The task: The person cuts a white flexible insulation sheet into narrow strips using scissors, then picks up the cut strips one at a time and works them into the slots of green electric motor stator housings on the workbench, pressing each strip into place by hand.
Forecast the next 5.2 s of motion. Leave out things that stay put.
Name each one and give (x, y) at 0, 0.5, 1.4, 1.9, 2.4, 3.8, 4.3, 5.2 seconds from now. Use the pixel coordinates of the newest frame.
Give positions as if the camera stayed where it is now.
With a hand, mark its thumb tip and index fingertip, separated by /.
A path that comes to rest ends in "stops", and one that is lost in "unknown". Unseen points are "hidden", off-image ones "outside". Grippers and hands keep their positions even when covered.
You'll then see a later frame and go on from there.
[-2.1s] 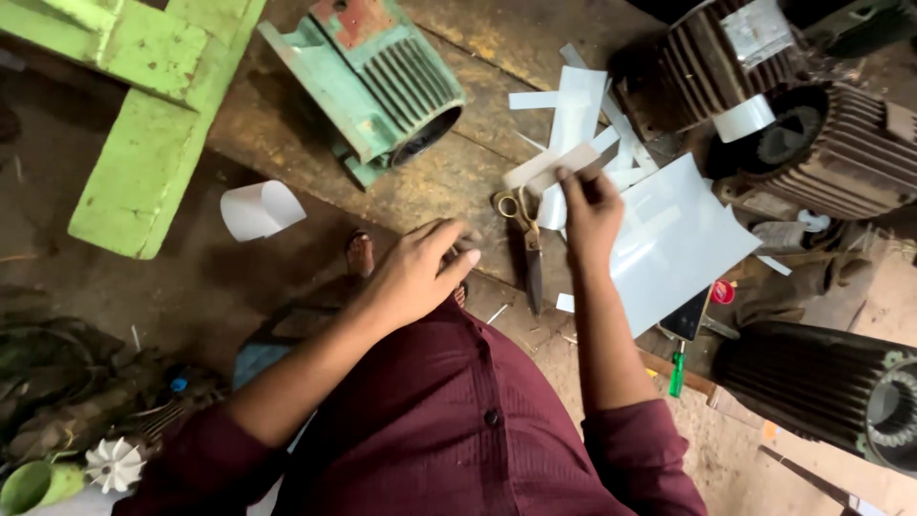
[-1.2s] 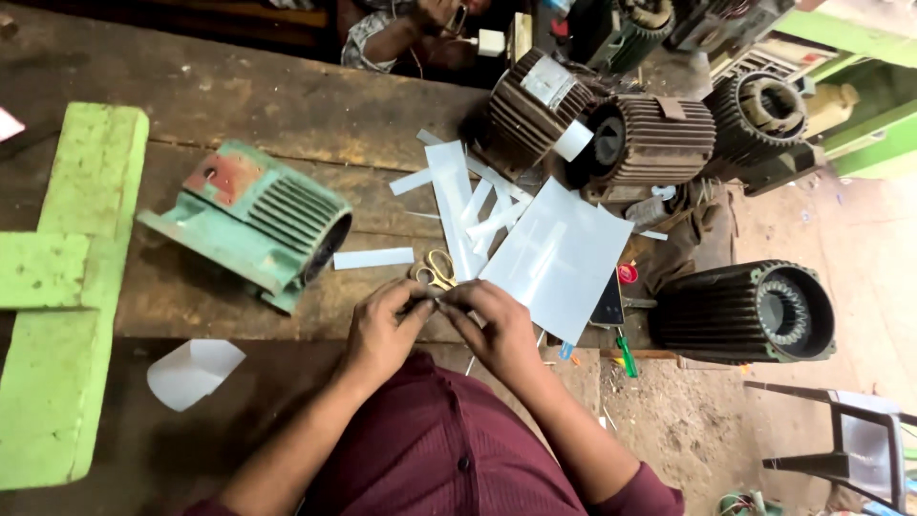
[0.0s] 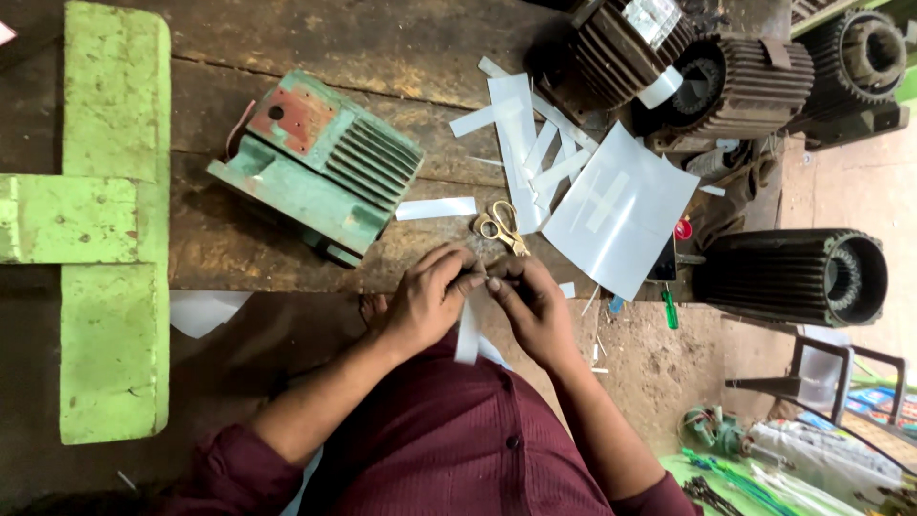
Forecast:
white insulation strip: (467, 324) (475, 274) (505, 287) (500, 311) (513, 271) (454, 247) (521, 263) (421, 326)
gold-handled scissors: (512, 241) (512, 241) (512, 241) (512, 241) (512, 241) (517, 247) (544, 273) (517, 453)
left hand: (481, 277)/(474, 267) (472, 285)/(458, 253) (498, 270)/(500, 261) (509, 283)/(504, 276) (522, 260)/(515, 249) (496, 290)/(507, 263) (525, 304)/(517, 284) (495, 269)/(488, 260)
right hand: (493, 285)/(498, 279) (517, 274)/(521, 256) (520, 291)/(525, 278) (524, 289)/(526, 284) (513, 267)/(517, 262) (505, 244)/(510, 230) (522, 255)/(527, 257) (474, 416)/(445, 384)

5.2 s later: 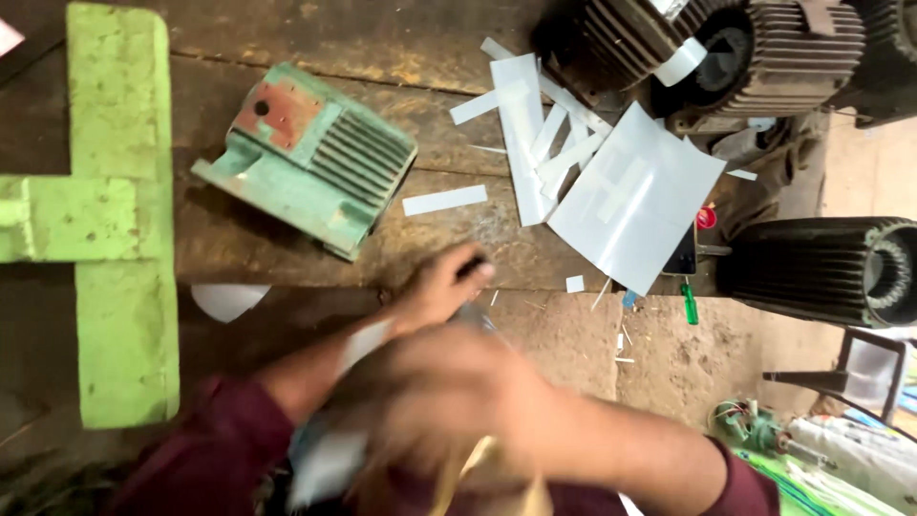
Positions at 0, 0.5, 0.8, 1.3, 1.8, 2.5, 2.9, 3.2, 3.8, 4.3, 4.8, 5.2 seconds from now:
white insulation strip: (367, 344) (490, 299) (491, 297) (440, 225) (442, 233) (445, 231) (483, 251) (451, 265) (429, 224) (411, 192) hidden hidden
gold-handled scissors: (484, 473) (541, 283) (543, 277) (523, 248) (502, 241) (526, 229) (503, 219) stops
left hand: (487, 267)/(481, 257) (491, 263)/(490, 259) (506, 252)/(506, 250) (489, 270)/(494, 250) (475, 269)/(487, 229) (495, 264)/(509, 248) (472, 239)/(465, 220) (438, 258)/(429, 253) (373, 305)/(366, 296) (358, 309)/(349, 302) (342, 279)/(334, 276) (318, 288)/(312, 283)
right hand: (420, 443)/(390, 408) (501, 278)/(507, 270) (503, 268)/(513, 274) (504, 239)/(518, 226) (483, 238)/(494, 225) (506, 225)/(524, 214) (480, 270)/(486, 235) (458, 280)/(456, 251) (411, 191)/(412, 178) (415, 202)/(419, 189) (396, 184)/(409, 171) (394, 181)/(408, 167)

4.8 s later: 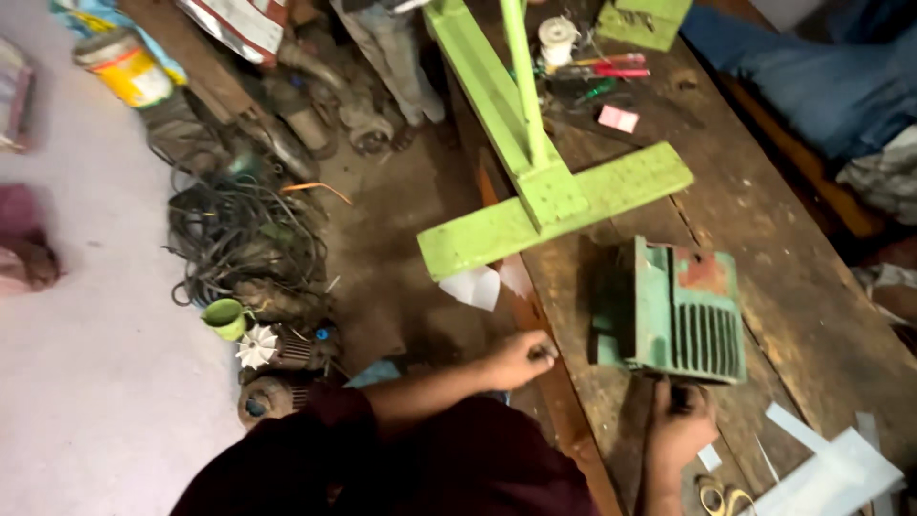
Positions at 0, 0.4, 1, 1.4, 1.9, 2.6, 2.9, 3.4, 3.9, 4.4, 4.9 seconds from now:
white insulation strip: (708, 456) (708, 456) (708, 456) (708, 456) (708, 456) (629, 436) (620, 453) (649, 515) (634, 497) (670, 480) (670, 487)
left hand: (556, 360)/(553, 354) (545, 343)/(543, 337) (601, 232)/(604, 231) (661, 212)/(649, 242) (672, 205)/(671, 244) (586, 294)/(577, 283) (619, 434)/(637, 415) (642, 508)/(653, 497) (662, 498)/(674, 487) (688, 447)/(694, 431) (686, 440)/(694, 432)
right hand: (659, 378)/(677, 386) (659, 374)/(678, 383) (649, 365)/(672, 366) (645, 359)/(655, 360) (638, 364)/(656, 357) (598, 454)/(613, 435) (649, 477)/(662, 469) outside (683, 513)/outside (726, 480)/(722, 481) (720, 475)/(723, 475)

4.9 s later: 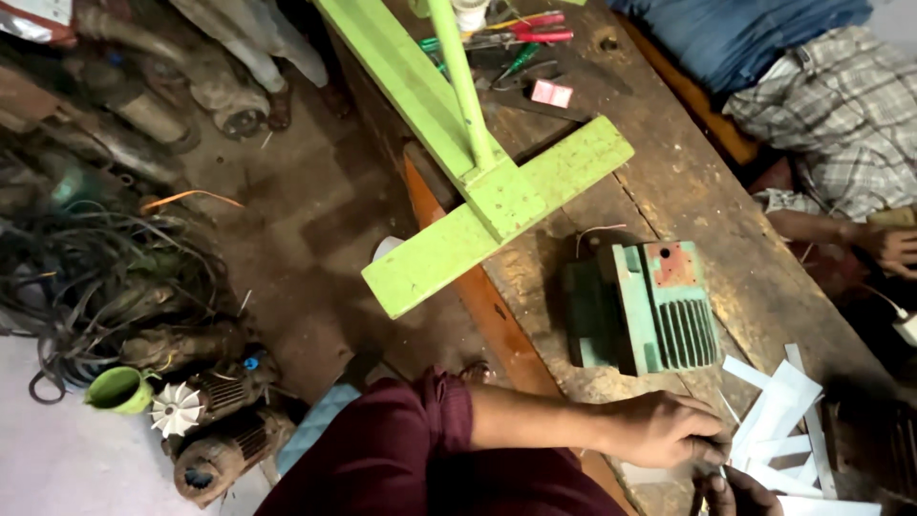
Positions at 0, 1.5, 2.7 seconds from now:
white insulation strip: (673, 470) (669, 500) (688, 440)
gold-handled scissors: (726, 504) (726, 504) (710, 485)
left hand: (716, 465)/(715, 449) (710, 496)/(711, 485) (693, 491)/(723, 481)
right hand: (721, 459)/(722, 456) (703, 512)/(711, 511) (700, 477)/(707, 472)

